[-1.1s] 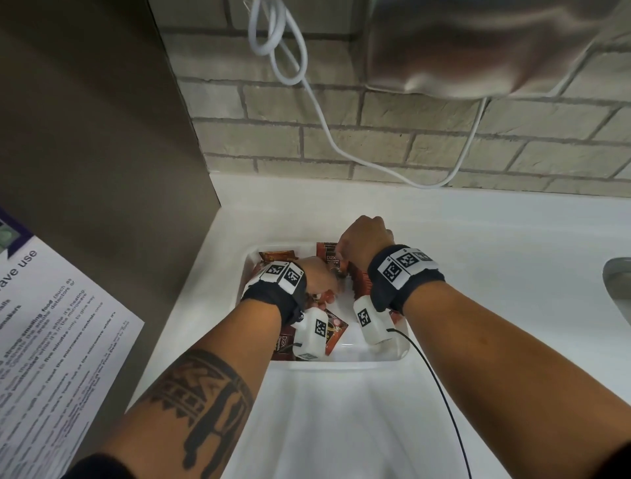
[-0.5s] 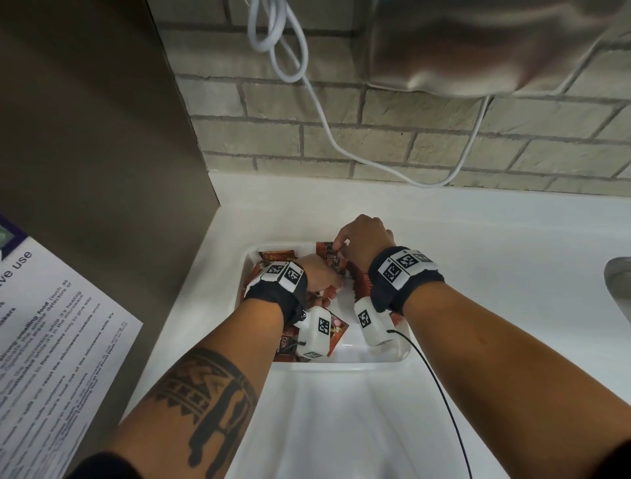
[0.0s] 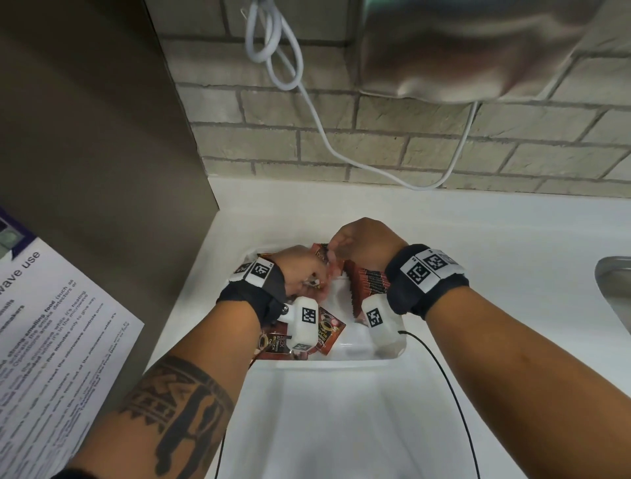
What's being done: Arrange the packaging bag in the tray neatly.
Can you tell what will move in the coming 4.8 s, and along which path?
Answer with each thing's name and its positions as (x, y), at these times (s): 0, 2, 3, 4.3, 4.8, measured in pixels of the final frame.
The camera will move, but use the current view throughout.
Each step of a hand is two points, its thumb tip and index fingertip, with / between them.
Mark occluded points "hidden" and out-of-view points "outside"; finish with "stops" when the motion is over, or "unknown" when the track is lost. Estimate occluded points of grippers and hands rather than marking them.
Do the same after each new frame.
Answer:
bunch of orange coffee sachets: hidden hidden (270, 290) (296, 249) (313, 258)
left hand: (327, 282)/(338, 270) (317, 273)/(316, 278) (252, 270)/(270, 246) (279, 219)/(300, 219) (294, 238)/(299, 235)
right hand: (335, 253)/(331, 255) (358, 236)/(342, 240) (261, 286)/(284, 300) (302, 247)/(312, 238) (329, 255)/(333, 246)

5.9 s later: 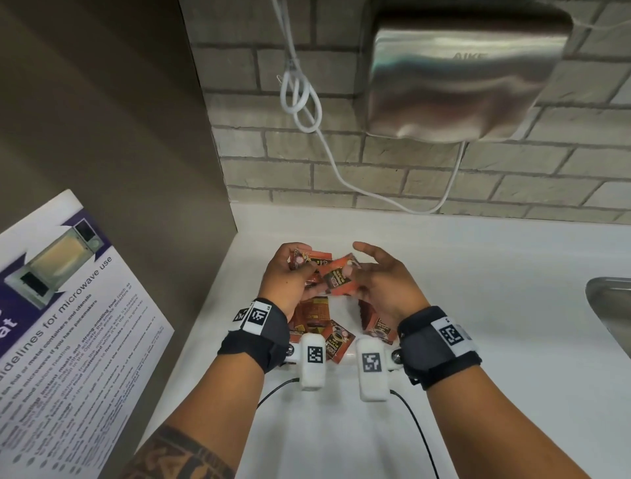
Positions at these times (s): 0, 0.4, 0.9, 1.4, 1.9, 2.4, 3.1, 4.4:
bunch of orange coffee sachets: (327, 271) (328, 269) (331, 264) (337, 263) (339, 265) (335, 268) (348, 287) (339, 257)
left hand: (313, 266)/(312, 252) (319, 265)/(307, 253) (326, 257)/(314, 250) (344, 276)/(335, 258) (344, 278)/(331, 245) (336, 267)/(325, 260) (356, 303)/(374, 258) (359, 278)/(358, 254)
right hand: (344, 270)/(350, 251) (353, 280)/(348, 270) (334, 265)/(332, 265) (343, 258)/(340, 251) (338, 262)/(338, 257) (344, 246)/(347, 244) (333, 275)/(324, 262) (354, 248)/(352, 245)

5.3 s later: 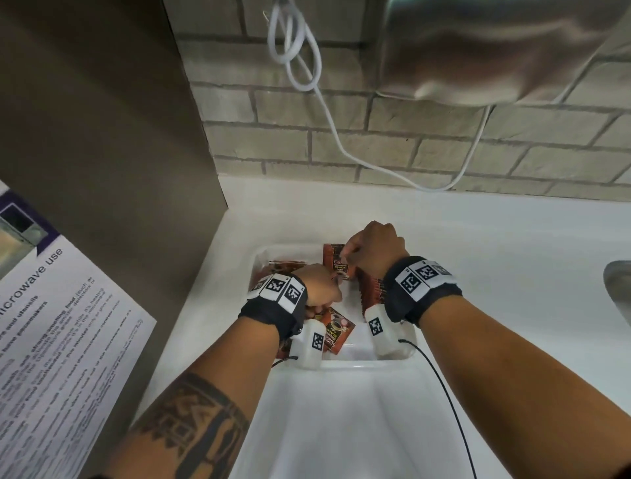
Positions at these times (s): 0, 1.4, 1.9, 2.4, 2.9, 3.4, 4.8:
bunch of orange coffee sachets: hidden (327, 255) (321, 296) (326, 295) (328, 294) (329, 252) (329, 301)
left hand: (335, 298)/(330, 303) (350, 269)/(349, 259) (344, 291)/(332, 299) (349, 288)/(338, 299) (345, 292)/(338, 298) (348, 269)/(347, 257) (345, 294)/(338, 300)
right hand: (352, 255)/(343, 265) (344, 254)/(347, 250) (358, 256)/(350, 265) (357, 258)/(347, 265) (354, 257)/(347, 254) (347, 248)/(347, 246) (352, 266)/(343, 261)

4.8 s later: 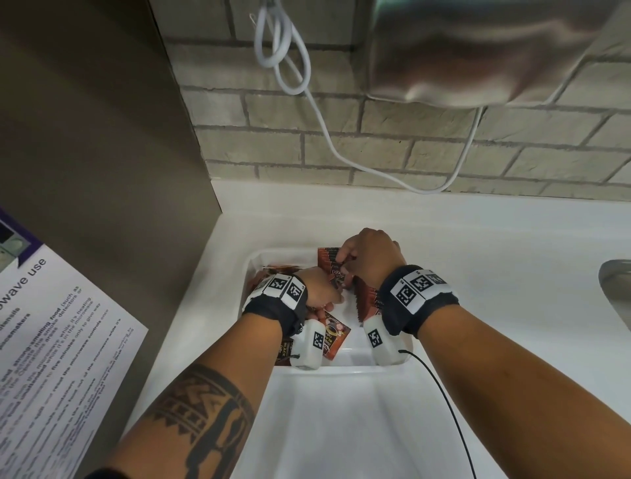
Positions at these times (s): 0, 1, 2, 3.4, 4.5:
bunch of orange coffee sachets: (323, 305) (330, 256) (336, 264) (336, 281) (336, 281)
left hand: (340, 298)/(333, 304) (337, 277)/(327, 268) (342, 299)/(338, 293) (307, 308)/(312, 307) (300, 308)/(303, 310)
right hand: (346, 269)/(338, 265) (345, 247)/(345, 250) (354, 273)/(347, 277) (325, 332)/(329, 310) (311, 334)/(319, 323)

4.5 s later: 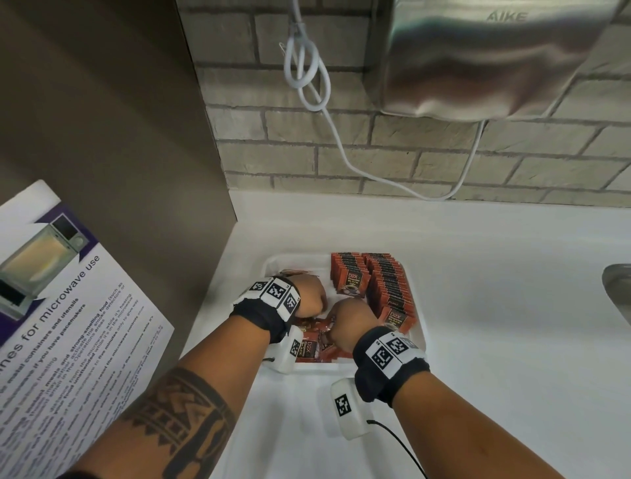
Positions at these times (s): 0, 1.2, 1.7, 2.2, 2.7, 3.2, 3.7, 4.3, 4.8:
bunch of orange coffee sachets: (317, 327) (332, 331) (338, 299) (339, 279) (292, 278) (294, 282) (286, 272) (337, 274) (351, 268)
orange coffee sachet: (310, 349) (310, 349) (310, 349) (306, 348) (303, 347) (309, 325) (325, 306) (349, 267) hidden
left hand: (316, 309)/(318, 312) (304, 314)/(295, 315) (324, 258)/(317, 298) (343, 260)/(358, 250) (291, 262)/(303, 250) (293, 268)/(303, 262) (285, 257)/(292, 249) (326, 256)/(337, 245) (355, 273)/(351, 242)
right hand: (326, 335)/(333, 324) (340, 327)/(344, 327) (343, 285)/(348, 298) (334, 269)/(331, 260) (300, 339)/(315, 329) (320, 327)/(315, 319) (345, 305)/(333, 302) (361, 266)/(356, 258) (358, 248)/(371, 251)

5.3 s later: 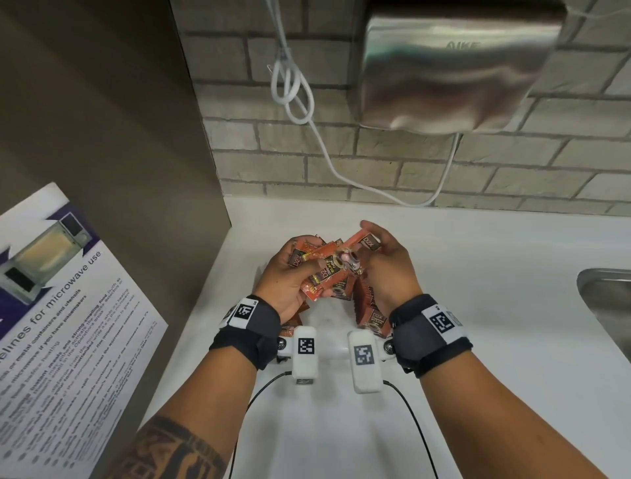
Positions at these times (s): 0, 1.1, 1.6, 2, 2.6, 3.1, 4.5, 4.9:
bunch of orange coffee sachets: (328, 265) (314, 276) (305, 272) (313, 267) (307, 265) (315, 271) (329, 256) (319, 255)
left hand: (325, 264)/(322, 245) (318, 265)/(318, 254) (309, 245)/(315, 253) (321, 255)/(319, 246) (310, 254)/(323, 239) (324, 254)/(325, 252) (329, 247)/(328, 242) (321, 253)/(318, 227)
right hand: (356, 250)/(359, 225) (345, 274)/(337, 256) (337, 268)/(340, 258) (354, 248)/(348, 245) (355, 245)/(357, 222) (325, 282)/(321, 250) (331, 249)/(333, 242) (345, 245)/(351, 230)

